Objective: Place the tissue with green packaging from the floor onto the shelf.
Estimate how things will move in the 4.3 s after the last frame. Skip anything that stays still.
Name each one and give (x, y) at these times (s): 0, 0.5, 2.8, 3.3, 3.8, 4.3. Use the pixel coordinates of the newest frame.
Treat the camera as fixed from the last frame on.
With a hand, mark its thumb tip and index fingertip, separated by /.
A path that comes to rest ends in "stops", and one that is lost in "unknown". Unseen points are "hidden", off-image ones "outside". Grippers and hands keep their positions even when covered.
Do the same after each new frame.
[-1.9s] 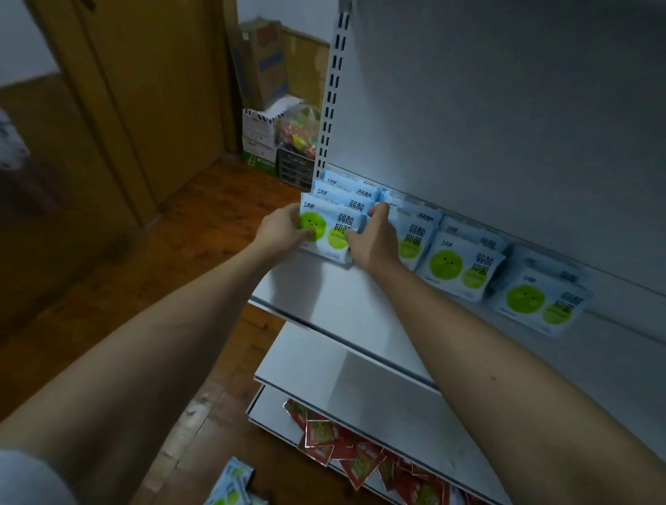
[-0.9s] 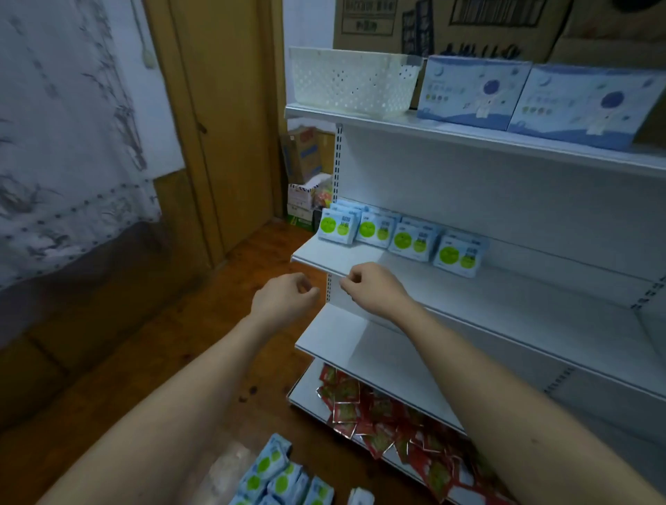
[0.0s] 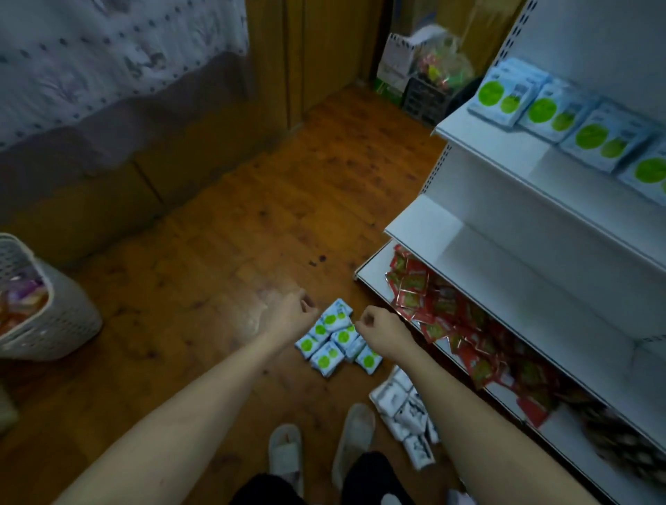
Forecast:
light blue tissue pack with green circles: (327, 358) (327, 358) (475, 238) (546, 177) (556, 123) (540, 131)
light blue tissue pack with green circles: (368, 359) (368, 359) (567, 270) outside (640, 175) (611, 162)
left hand: (318, 308)/(312, 309) (318, 352)/(312, 350) (477, 250)/(483, 224) (558, 179)/(563, 156) (566, 115)/(580, 97) (550, 117)/(567, 109)
right hand: (356, 324)/(366, 331) (366, 345)/(370, 346) (582, 268)/(579, 265) outside (659, 168)/outside (624, 153)/(634, 137)

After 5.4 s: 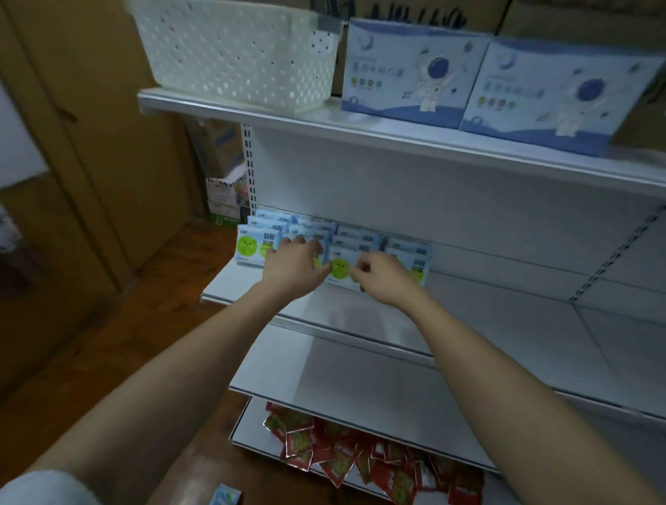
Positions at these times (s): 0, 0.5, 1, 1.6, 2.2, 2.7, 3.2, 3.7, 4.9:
light blue tissue pack with green circles: outside outside outside outside outside outside outside outside (334, 325)
light blue tissue pack with green circles: outside outside outside outside outside outside outside outside (407, 350)
left hand: (330, 260)/(320, 250) (285, 418)/(271, 411) outside outside outside outside outside outside (328, 340)/(333, 304)
right hand: (349, 268)/(363, 283) (328, 420)/(352, 441) outside outside outside outside outside outside (417, 347)/(419, 334)

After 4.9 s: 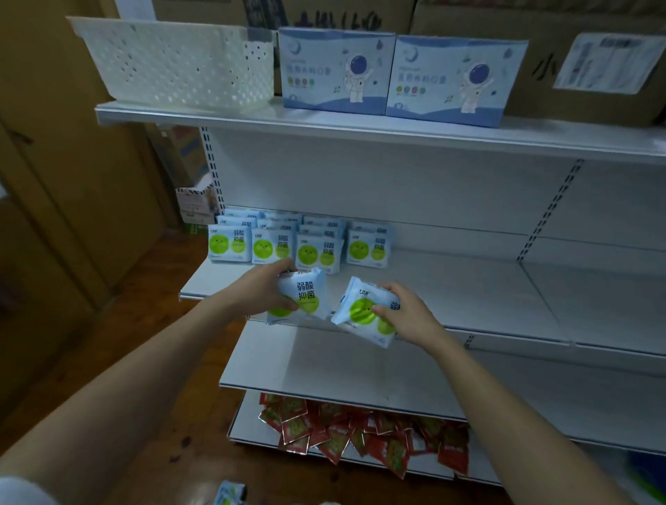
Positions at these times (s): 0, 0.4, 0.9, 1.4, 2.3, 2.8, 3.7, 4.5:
light blue tissue pack with green circles: (300, 296) (286, 271) (287, 266) (244, 260) (221, 253) stops
light blue tissue pack with green circles: (367, 311) (366, 257) stops
left hand: (296, 309)/(297, 278) (283, 281)/(283, 257) (283, 274)/(285, 252) (240, 264)/(222, 239) (207, 257)/(191, 250) (169, 355)/(158, 353) outside outside
right hand: (375, 307)/(377, 296) (370, 249)/(373, 241) (341, 246)/(344, 241) (251, 256)/(264, 244) (239, 251)/(241, 260) (215, 357)/(225, 369) outside outside/(217, 499)

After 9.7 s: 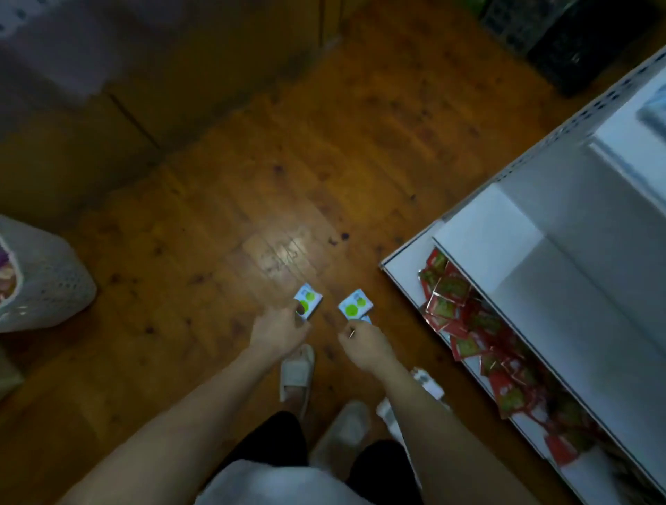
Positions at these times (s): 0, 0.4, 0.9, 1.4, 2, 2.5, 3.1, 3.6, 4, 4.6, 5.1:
light blue tissue pack with green circles: (307, 301) (307, 301) (307, 299) (312, 287) (419, 306) outside outside outside outside outside outside
light blue tissue pack with green circles: (355, 305) (355, 305) (351, 309) (361, 289) (486, 357) outside outside outside outside outside outside
left hand: (311, 321)/(304, 313) (315, 340)/(307, 339) (312, 316)/(305, 288) (312, 309)/(317, 276) (405, 341)/(438, 290) outside outside outside outside outside outside
right hand: (341, 334)/(347, 344) (355, 346)/(361, 346) (340, 319)/(347, 299) (347, 297)/(363, 279) (498, 356)/(524, 337) outside outside outside outside outside outside

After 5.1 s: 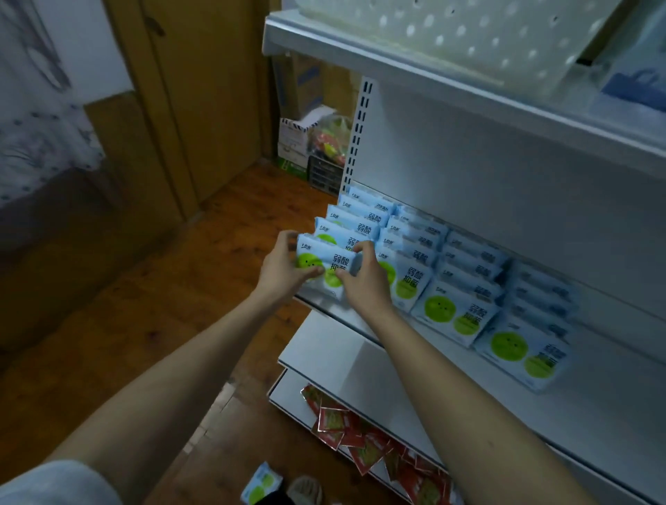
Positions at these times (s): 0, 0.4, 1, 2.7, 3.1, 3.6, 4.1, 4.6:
light blue tissue pack with green circles: (261, 485) (261, 485) (261, 485) (264, 489) (225, 495) (221, 481) (201, 435) (236, 399)
light blue tissue pack with green circles: hidden hidden hidden hidden (257, 489) (260, 494) (260, 476) (335, 492)
left hand: (324, 270)/(301, 235) (320, 268)/(305, 233) (295, 375)/(278, 344) (265, 498)/(253, 487) (227, 504)/(218, 497) (221, 489)/(215, 470) (195, 445)/(202, 414) (220, 416)/(247, 370)
right hand: (337, 270)/(351, 254) (336, 270)/(350, 251) (347, 377)/(352, 402) (276, 490)/(280, 481) (255, 500)/(264, 465) (248, 500)/(266, 476) (255, 471)/(278, 457) (327, 498)/(370, 504)

